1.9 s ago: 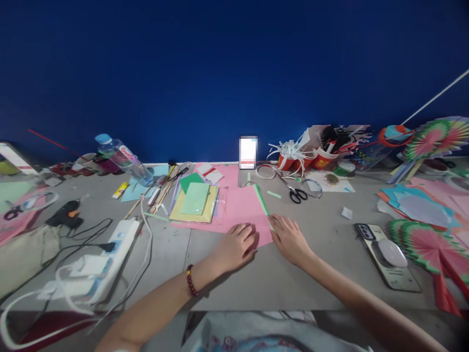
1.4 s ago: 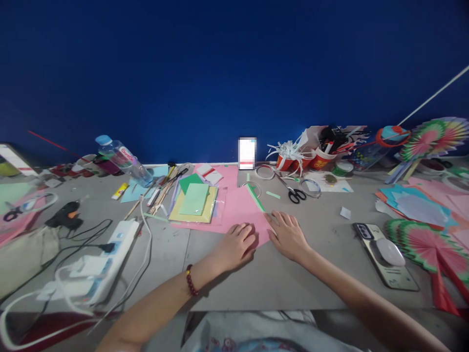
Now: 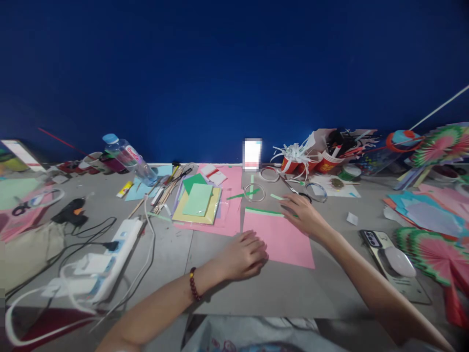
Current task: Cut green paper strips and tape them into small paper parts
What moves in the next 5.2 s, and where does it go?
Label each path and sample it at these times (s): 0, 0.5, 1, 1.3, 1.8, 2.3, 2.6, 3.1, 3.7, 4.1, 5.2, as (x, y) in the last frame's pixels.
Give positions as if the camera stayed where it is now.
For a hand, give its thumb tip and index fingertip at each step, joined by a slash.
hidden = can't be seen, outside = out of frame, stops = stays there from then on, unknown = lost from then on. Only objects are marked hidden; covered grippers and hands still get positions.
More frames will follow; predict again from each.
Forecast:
long green paper strip: (244, 195) (244, 195) (243, 198) (240, 197) (239, 196) (240, 195) (242, 182) (253, 179) (253, 187) (239, 186) (243, 185)
left hand: (262, 265)/(266, 258) (265, 271)/(272, 256) (264, 270)/(272, 256) (264, 269)/(272, 256) (264, 269)/(272, 255) (264, 269)/(272, 255) (264, 269)/(272, 256) (240, 199)/(242, 196) (249, 181)/(247, 182) (239, 177)/(238, 183) (239, 179)/(238, 181)
right hand: (283, 211)/(278, 203) (244, 195)/(240, 194) (246, 197)/(246, 196) (242, 195)/(241, 198) (243, 195)/(241, 197) (243, 196)/(242, 198) (246, 185)/(243, 185) (252, 178)/(253, 182) (251, 184)/(250, 187) (262, 196)/(263, 197) (254, 189)/(253, 190)

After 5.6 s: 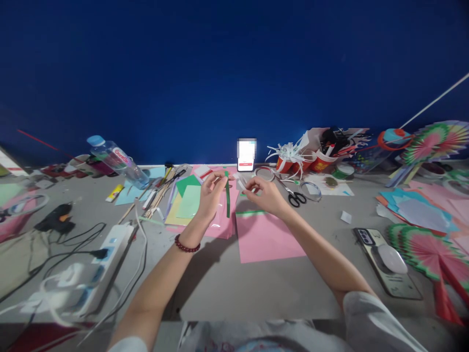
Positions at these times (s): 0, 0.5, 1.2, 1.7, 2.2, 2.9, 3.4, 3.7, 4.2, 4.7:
long green paper strip: (228, 197) (233, 201) (230, 196) (234, 183) (238, 188) stops
thin white tape roll: (248, 189) (248, 191) (254, 193) (255, 207) stops
left hand: (228, 178)/(227, 179) (234, 182)/(234, 185) (230, 179)/(227, 179) (232, 180)/(228, 179) (240, 185)/(239, 187) stops
right hand: (246, 192)/(247, 192) (246, 197)/(240, 184) (251, 180)/(254, 183) (248, 192)/(249, 198) (243, 191)/(245, 196) stops

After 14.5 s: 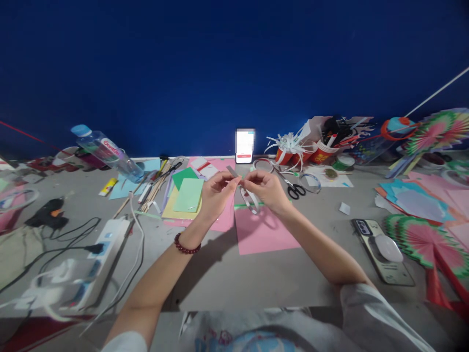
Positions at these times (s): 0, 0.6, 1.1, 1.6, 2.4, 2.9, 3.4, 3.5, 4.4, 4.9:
long green paper strip: (237, 176) (227, 170) (226, 170) (229, 172) (230, 174) (231, 175) (234, 175) (241, 176) (241, 190) (235, 179)
thin white tape roll: (249, 199) (238, 195) (237, 196) (243, 195) (249, 191) (252, 188) (255, 186) (258, 185) (260, 194) (244, 191)
left hand: (241, 179)/(238, 181) (230, 173)/(228, 175) (230, 172)/(227, 174) (232, 173)/(230, 175) (232, 174)/(231, 176) (232, 172)/(230, 176) (232, 174)/(231, 176) (237, 179)/(234, 179) (246, 192)/(249, 187) (239, 182)/(240, 179)
right hand: (240, 182)/(244, 184) (262, 162)/(267, 148) (236, 188)/(241, 175) (237, 186)/(240, 185) (241, 183)/(243, 185) (242, 183)/(243, 182) (247, 180)/(246, 180) (250, 179)/(247, 180) (248, 188)/(246, 187) (244, 184)/(244, 181)

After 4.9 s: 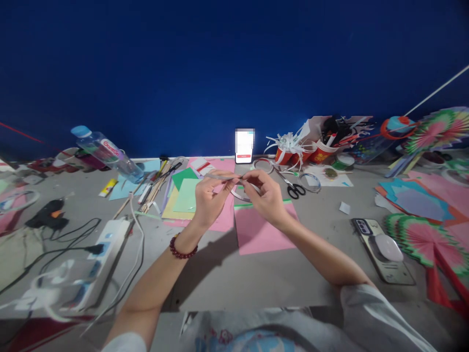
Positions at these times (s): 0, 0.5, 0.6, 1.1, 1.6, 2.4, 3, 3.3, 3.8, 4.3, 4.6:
long green paper strip: (234, 179) (237, 178) (239, 177) (237, 177) (237, 177) (236, 177) (232, 174) (232, 175) (228, 172) (230, 172) (227, 170)
right hand: (244, 184)/(243, 181) (246, 182)/(247, 181) (247, 182)/(247, 182) (246, 182)/(246, 182) (246, 182)/(246, 181) (248, 181)/(249, 180) (245, 182)/(245, 181) (245, 182)/(245, 181) (247, 180)/(246, 175) (259, 166)/(257, 167) (270, 166)/(273, 171)

